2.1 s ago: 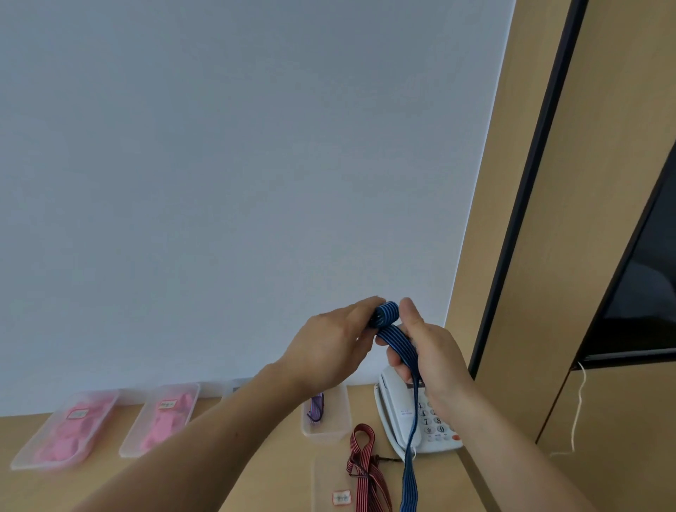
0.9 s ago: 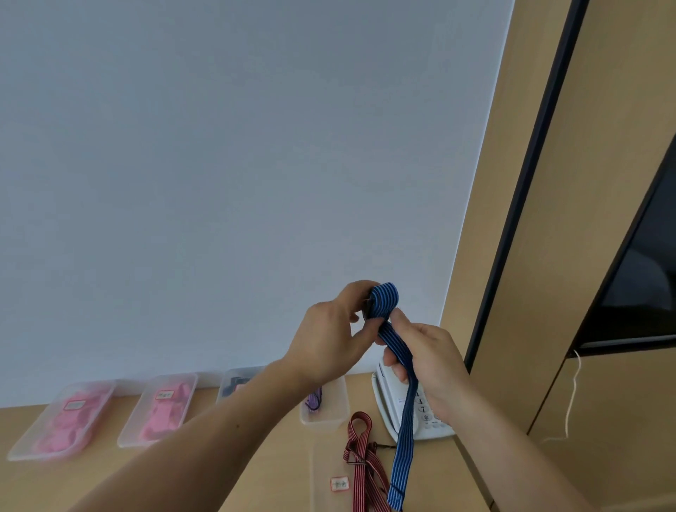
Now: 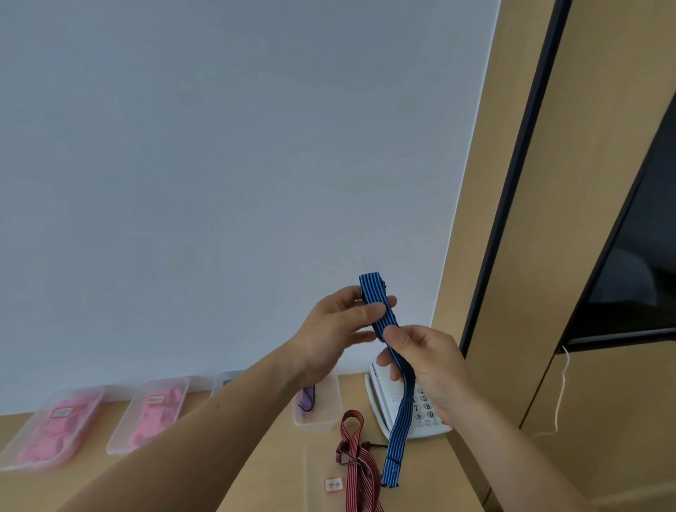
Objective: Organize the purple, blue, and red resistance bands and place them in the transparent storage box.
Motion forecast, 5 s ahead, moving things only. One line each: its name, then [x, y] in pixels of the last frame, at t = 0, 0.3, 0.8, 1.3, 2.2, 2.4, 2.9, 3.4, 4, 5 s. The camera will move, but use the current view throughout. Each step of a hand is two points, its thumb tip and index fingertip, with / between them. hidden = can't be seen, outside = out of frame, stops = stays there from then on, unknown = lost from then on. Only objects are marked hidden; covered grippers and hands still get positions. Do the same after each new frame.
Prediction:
blue striped resistance band: [382, 315] [386, 311] [388, 334] [370, 328] [341, 415] [355, 418] [360, 408] [334, 317] [327, 305] [319, 313]
left hand: [378, 306]/[385, 300] [376, 304]/[382, 293] [376, 325]/[380, 298] [364, 325]/[374, 338] [343, 411]/[341, 399] [356, 421]/[351, 406] [359, 400]/[355, 394] [331, 307]/[329, 301] [321, 315]/[319, 286] [312, 298]/[326, 307]
right hand: [386, 324]/[377, 340] [392, 319]/[382, 347] [400, 301]/[369, 339] [373, 340]/[361, 338] [396, 470]/[401, 483] [403, 482]/[404, 484] [413, 473]/[429, 480] [347, 331]/[332, 352] [338, 308]/[326, 340] [324, 318]/[318, 339]

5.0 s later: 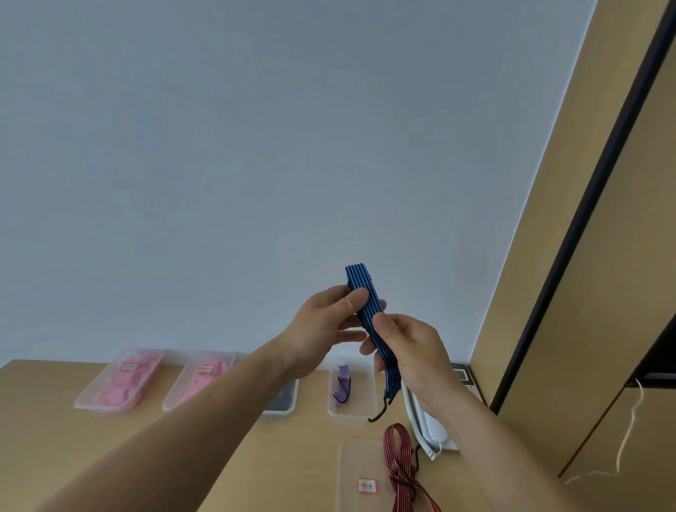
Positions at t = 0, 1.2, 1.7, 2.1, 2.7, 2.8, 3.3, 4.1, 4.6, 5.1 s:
blue striped resistance band: [369, 306] [372, 321] [351, 329] [331, 341] [315, 363] [321, 358] [362, 356] [354, 375] stops
left hand: [364, 291]/[376, 302] [351, 323]/[376, 295] [350, 335]/[352, 321] [329, 350]/[337, 338] [306, 337]/[327, 353] [315, 334]/[332, 348] [348, 344]/[353, 342] [349, 393]/[350, 374] [345, 395]/[350, 375] [349, 395]/[348, 369]
right hand: [375, 312]/[366, 332] [379, 318]/[362, 330] [357, 368]/[344, 328] [344, 336]/[341, 329] [316, 355]/[321, 350] [324, 349]/[329, 347] [365, 347]/[372, 348] [355, 372]/[361, 372] [353, 384]/[359, 377] [354, 387]/[354, 380]

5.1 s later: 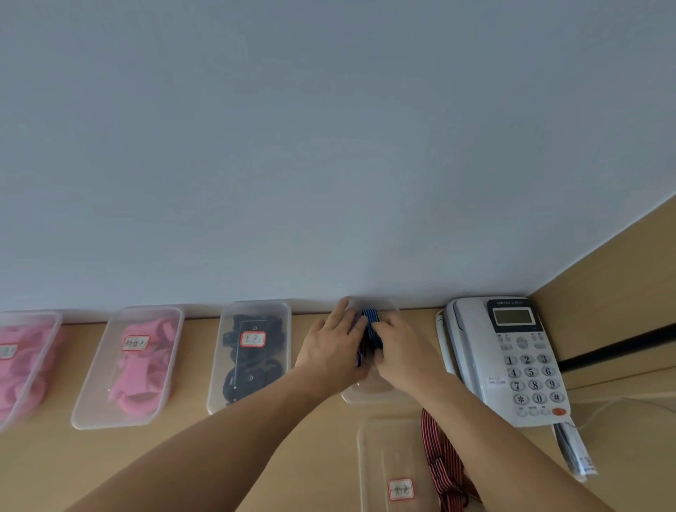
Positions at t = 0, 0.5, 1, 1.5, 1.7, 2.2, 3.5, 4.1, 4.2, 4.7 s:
red striped resistance band: [444, 469] [444, 469] [444, 469] [444, 469] [452, 487] [447, 482] [595, 491] outside outside outside
left hand: [366, 356]/[361, 312] [357, 354]/[359, 310] [354, 339]/[355, 298] [392, 376]/[390, 322] [407, 437]/[404, 384] [423, 487]/[418, 427] outside outside outside outside
right hand: [374, 345]/[372, 331] [384, 356]/[383, 338] [398, 333]/[391, 312] [429, 367]/[416, 345] [443, 434]/[433, 411] [460, 484]/[456, 493] outside outside outside outside

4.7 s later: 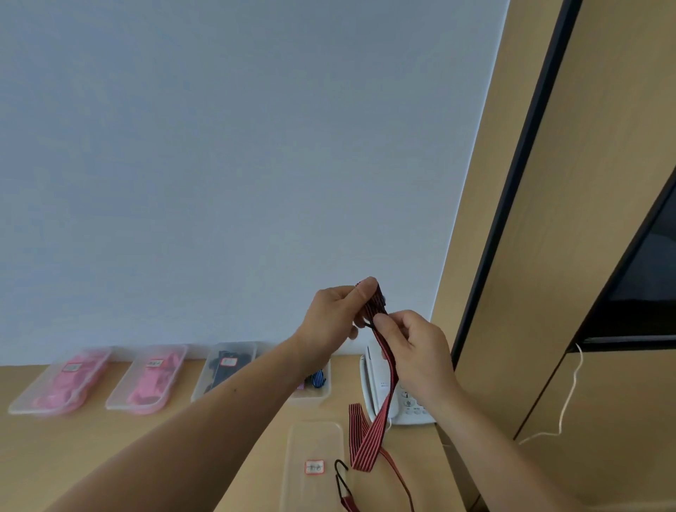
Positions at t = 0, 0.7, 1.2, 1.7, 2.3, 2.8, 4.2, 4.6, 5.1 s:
red striped resistance band: [378, 320] [385, 311] [384, 322] [392, 330] [375, 306] [375, 309] [379, 305] [379, 287] [378, 301]
left hand: [370, 280]/[381, 308] [378, 300]/[386, 302] [374, 300]/[375, 308] [357, 314]/[385, 289] [366, 282]/[384, 284] [366, 285]/[376, 280] [360, 310]/[369, 270] [372, 280]/[388, 281] [368, 294]/[372, 291]
right hand: [377, 314]/[378, 328] [383, 316]/[391, 343] [392, 312]/[383, 337] [388, 301]/[376, 325] [381, 314]/[372, 330] [374, 310]/[368, 338] [386, 302]/[372, 321] [380, 301]/[376, 317] [387, 297]/[374, 326]

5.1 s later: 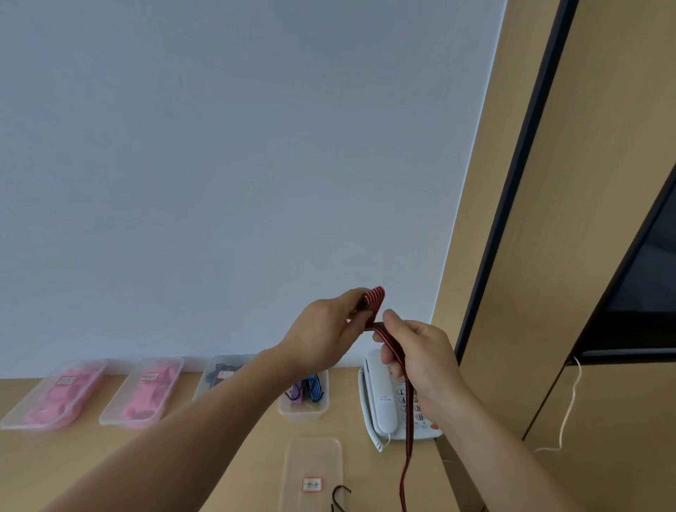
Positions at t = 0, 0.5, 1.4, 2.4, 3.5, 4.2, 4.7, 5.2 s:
red striped resistance band: [376, 314] [375, 312] [362, 293] [366, 301] [370, 294] [367, 288] [380, 320] [363, 294]
left hand: [367, 308]/[370, 304] [355, 318]/[362, 274] [362, 299]/[363, 281] [347, 296]/[367, 299] [349, 300]/[349, 260] [365, 296]/[359, 274] [355, 313]/[374, 293] [354, 290]/[369, 297]
right hand: [386, 311]/[372, 339] [387, 309]/[370, 332] [371, 307]/[361, 342] [371, 315]/[364, 332] [377, 300]/[361, 317] [371, 309]/[365, 343] [388, 290]/[363, 335] [371, 306]/[365, 336]

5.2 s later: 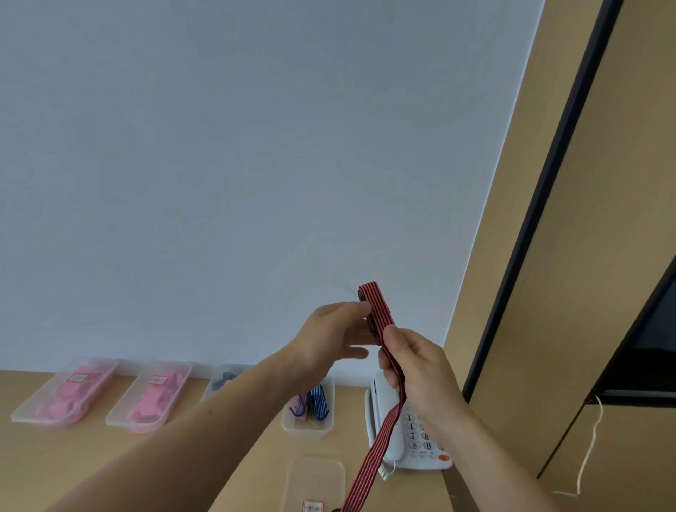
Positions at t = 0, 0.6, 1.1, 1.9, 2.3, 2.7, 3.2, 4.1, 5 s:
red striped resistance band: [378, 314] [377, 314] [366, 308] [379, 321] [392, 344] [381, 318] [388, 332] [384, 318] [378, 332]
left hand: [369, 310]/[384, 317] [373, 318]/[365, 295] [364, 306]/[355, 300] [374, 326]/[372, 299] [364, 335]/[384, 318] [375, 309]/[392, 326] [382, 335]/[389, 306] [386, 322]/[386, 290] [369, 320]/[384, 329]
right hand: [386, 327]/[378, 357] [395, 322]/[375, 359] [394, 328]/[375, 364] [398, 327]/[374, 363] [403, 323]/[377, 361] [394, 336]/[380, 365] [406, 318]/[380, 363] [391, 336]/[383, 373] [392, 344]/[375, 369]

